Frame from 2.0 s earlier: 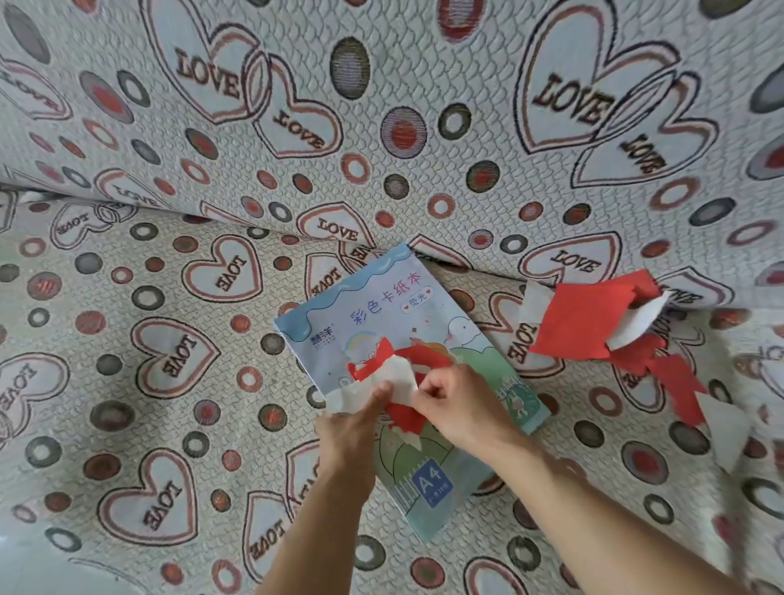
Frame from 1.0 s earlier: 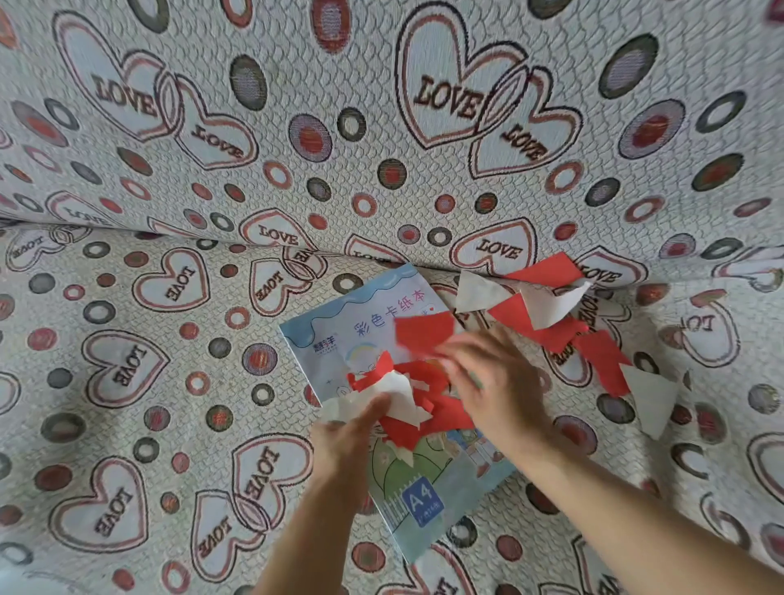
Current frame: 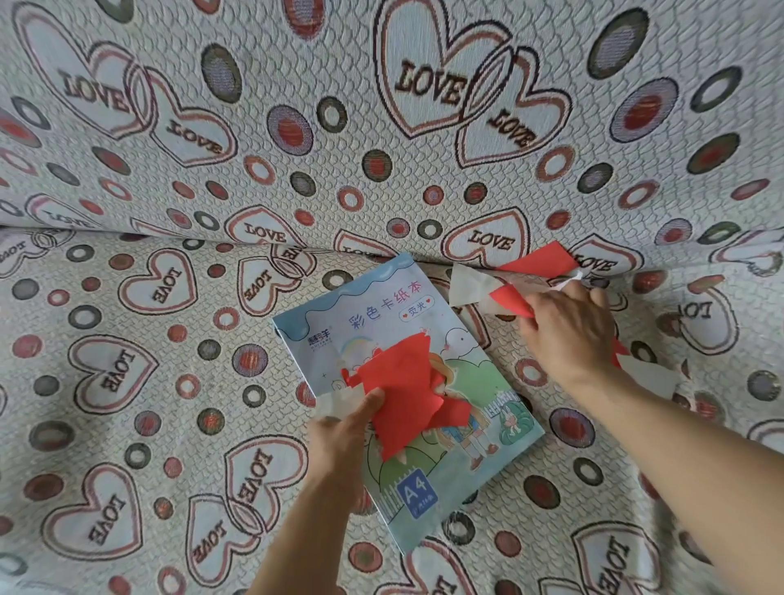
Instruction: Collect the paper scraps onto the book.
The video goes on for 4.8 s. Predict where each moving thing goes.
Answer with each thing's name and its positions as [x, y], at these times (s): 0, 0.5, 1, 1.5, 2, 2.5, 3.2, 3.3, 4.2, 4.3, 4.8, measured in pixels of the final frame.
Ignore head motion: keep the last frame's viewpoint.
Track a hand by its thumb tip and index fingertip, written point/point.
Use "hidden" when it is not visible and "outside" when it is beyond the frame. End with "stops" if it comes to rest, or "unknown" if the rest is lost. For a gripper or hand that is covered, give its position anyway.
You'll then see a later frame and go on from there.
blue A4 colored paper book: [408, 395] [402, 395] [402, 395] [397, 394] [396, 388] [418, 392] [425, 386] [425, 385] [426, 390] [429, 389] [453, 389]
bunch of red and white paper scraps: [398, 397] [386, 400] [379, 393] [367, 389] [372, 388] [401, 396] [401, 403] [402, 403] [404, 405] [407, 404] [434, 402]
large red paper scrap: [401, 390] [394, 401] [384, 407] hidden hidden hidden hidden hidden hidden hidden hidden
curled white paper scrap: [551, 283] [413, 336] [393, 347] [360, 375] [368, 365] [393, 375] hidden hidden hidden hidden hidden
small white paper scrap: hidden [499, 309] [499, 309] [499, 309] [499, 309] [491, 313] [406, 377] [409, 379] hidden hidden hidden
white triangular paper scrap: [469, 286] [469, 286] [469, 286] [469, 286] [469, 286] [469, 286] [469, 286] [469, 286] [477, 274] [490, 273] [530, 267]
red triangular paper scrap: [543, 260] [543, 260] [543, 260] [543, 260] [543, 260] [543, 260] [543, 260] [543, 260] [543, 260] [556, 251] [561, 263]
left hand: [389, 391]/[375, 394] [384, 392]/[379, 399] [379, 390]/[376, 397] [367, 406]/[371, 399] [376, 383]/[369, 383] [392, 390]/[378, 382] [405, 397]/[391, 391] [402, 396]/[392, 387] [404, 389]/[390, 389] [404, 391]/[392, 391] [429, 390]/[409, 385]
right hand: [525, 318]/[539, 316] [422, 363]/[422, 361] [406, 380]/[409, 381] [391, 405]/[386, 409] [396, 368]/[412, 383] [509, 304]/[513, 308] [429, 370]/[432, 379] [435, 360]/[435, 368] [486, 272]/[488, 274] [505, 273]/[509, 276] [548, 272]/[558, 265]

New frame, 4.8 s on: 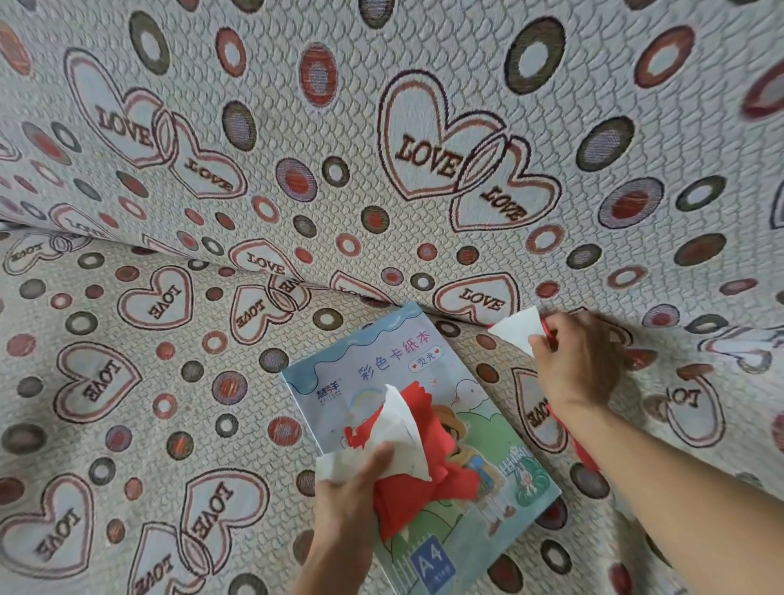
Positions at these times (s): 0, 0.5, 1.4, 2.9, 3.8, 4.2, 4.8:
blue A4 colored paper book: [423, 448] [439, 459] [448, 466] [457, 506] [458, 549] [418, 582] outside
bunch of red and white paper scraps: [402, 460] [425, 465] [440, 465] [443, 508] [421, 547] [404, 573] outside
white triangular paper scrap: [519, 329] [479, 378] hidden hidden hidden hidden hidden
red triangular paper scrap: [548, 331] [514, 402] [461, 439] hidden hidden hidden hidden
oblong red paper scrap: [583, 451] [583, 451] [570, 422] [442, 499] hidden hidden hidden
wide white paper scrap: [633, 470] [633, 470] [633, 470] [633, 470] [440, 477] [414, 504] outside
left hand: [397, 447]/[380, 437] [430, 454]/[397, 448] [436, 462]/[419, 464] [449, 505]/[428, 492] [435, 531]/[430, 529] [404, 564]/[394, 558] outside
right hand: [535, 338]/[546, 332] [496, 389]/[508, 404] [560, 423]/[563, 405] [512, 460]/[519, 455] [445, 541]/[442, 540] [457, 580]/[470, 531] outside

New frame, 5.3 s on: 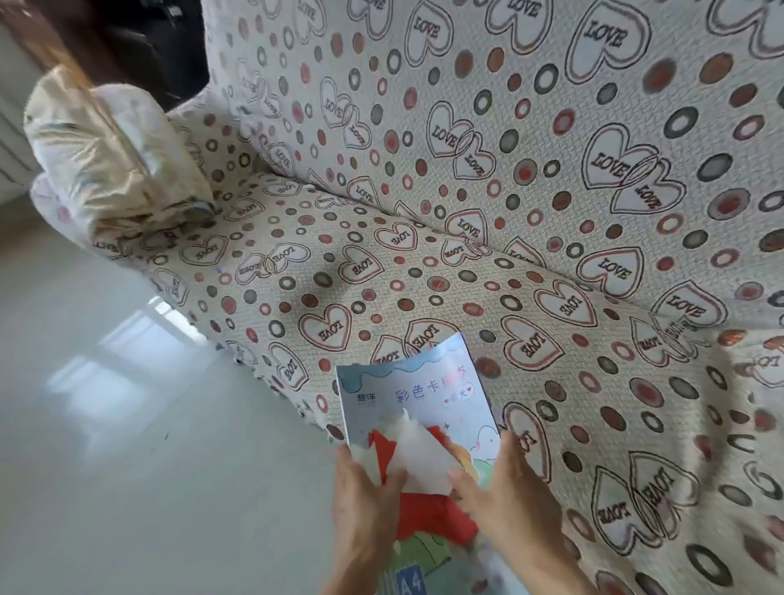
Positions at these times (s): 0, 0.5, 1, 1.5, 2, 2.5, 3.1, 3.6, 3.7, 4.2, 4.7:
blue A4 colored paper book: [423, 478] [277, 544] outside outside [84, 408] [135, 357] [152, 312] [156, 314] [157, 314] [144, 311] [104, 322]
bunch of red and white paper scraps: [416, 478] [267, 542] outside outside [72, 409] [120, 359] [140, 315] [145, 317] [145, 317] [116, 317] [72, 334]
wide white paper scrap: [420, 458] [254, 527] outside outside [51, 388] [105, 338] [132, 299] [140, 303] [140, 302] [119, 298] [61, 309]
tiny blue scrap: hidden hidden [209, 272] [209, 272] [209, 272] [209, 272] [208, 268] [193, 266] [159, 275] [115, 312] [62, 346]
left hand: [401, 469]/[368, 447] [248, 533]/[188, 520] outside outside [60, 401]/[60, 406] [108, 356]/[103, 361] [132, 315]/[132, 318] [136, 316]/[137, 323] [135, 315]/[136, 323] [116, 313]/[123, 330] [74, 331]/[85, 338]
right hand: [452, 459]/[503, 424] [300, 498]/[350, 478] [28, 581]/[68, 559] outside/[51, 501] [124, 373]/[143, 364] [170, 323]/[186, 323] [213, 268]/[215, 270] [197, 268]/[193, 270] [163, 275]/[157, 278] [117, 308]/[121, 312] [81, 337]/[73, 332]

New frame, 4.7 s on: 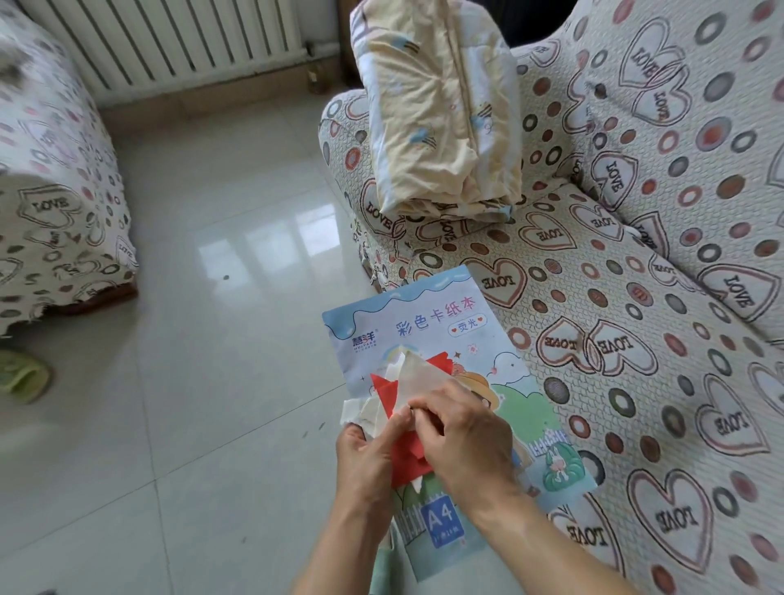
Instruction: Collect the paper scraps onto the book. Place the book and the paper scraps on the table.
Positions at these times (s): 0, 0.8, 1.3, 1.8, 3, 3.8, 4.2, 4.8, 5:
blue A4 colored paper book: [453, 415] [294, 514] outside outside outside hidden hidden hidden hidden
bunch of red and white paper scraps: [404, 407] [234, 529] outside outside outside hidden hidden hidden hidden
wide white paper scrap: [419, 379] [247, 482] outside outside outside hidden hidden hidden hidden
tiny blue scrap: [371, 401] [250, 518] outside outside outside hidden hidden hidden hidden
left hand: [413, 410]/[415, 419] [241, 525]/[249, 511] outside outside outside [108, 588]/[106, 550] [445, 390]/[440, 364] [430, 198]/[427, 192] [413, 164]/[408, 160]
right hand: [413, 417]/[410, 410] [267, 515]/[259, 514] outside/[57, 591] outside outside [253, 557]/[231, 545] [474, 381]/[465, 375] [468, 209]/[461, 204] [469, 186]/[460, 176]

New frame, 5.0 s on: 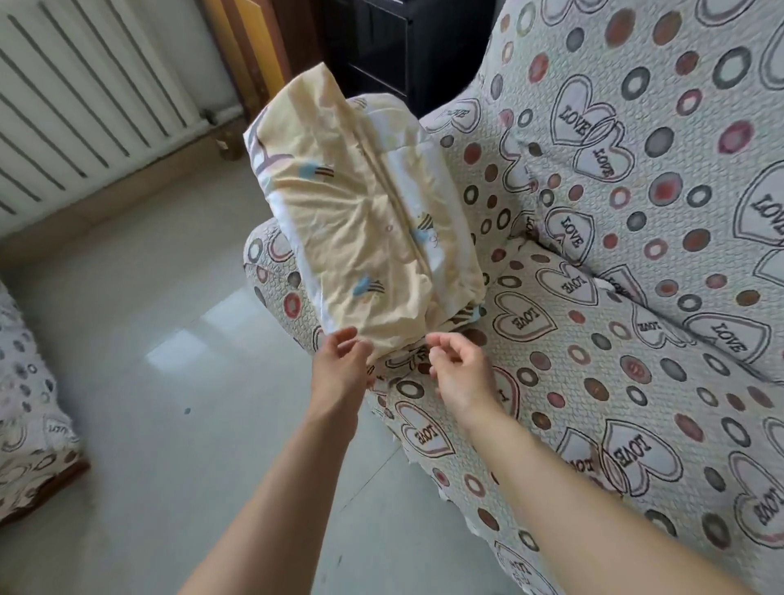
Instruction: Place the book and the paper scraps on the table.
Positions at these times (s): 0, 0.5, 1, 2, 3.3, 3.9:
folded yellow and white striped blanket: [365, 215] [362, 225] [366, 230] [487, 225] [519, 302] [513, 348]
left hand: [367, 343]/[358, 330] [335, 252]/[310, 272] [382, 237]/[357, 227] [504, 195]/[468, 167] [549, 227]/[497, 218] [511, 274]/[486, 288]
right hand: [438, 352]/[424, 339] [416, 295]/[429, 311] [378, 224]/[381, 224] [522, 208]/[521, 208] [560, 248]/[592, 233] [576, 310]/[583, 334]

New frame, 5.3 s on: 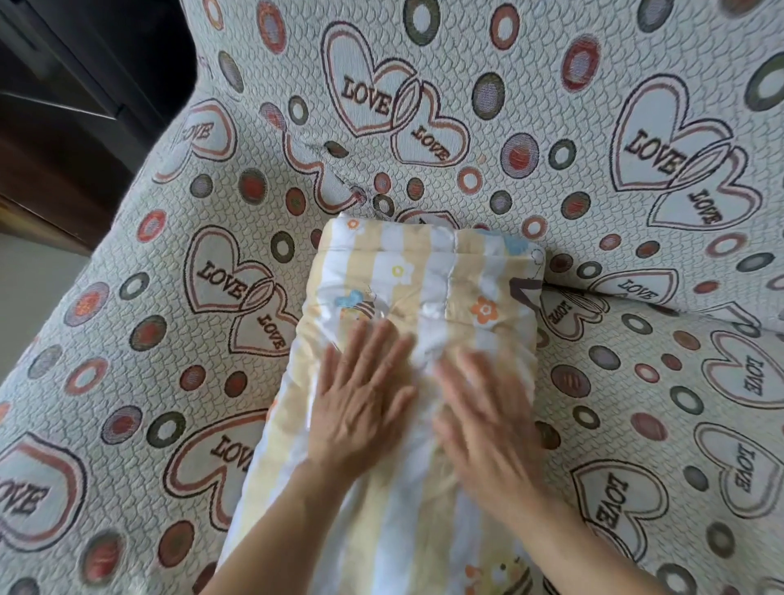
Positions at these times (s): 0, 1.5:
folded yellow and white striped blanket: [398, 411] [397, 432]
left hand: [410, 385]/[400, 332] [407, 478]/[374, 402]
right hand: [438, 411]/[441, 358] [427, 494]/[487, 409]

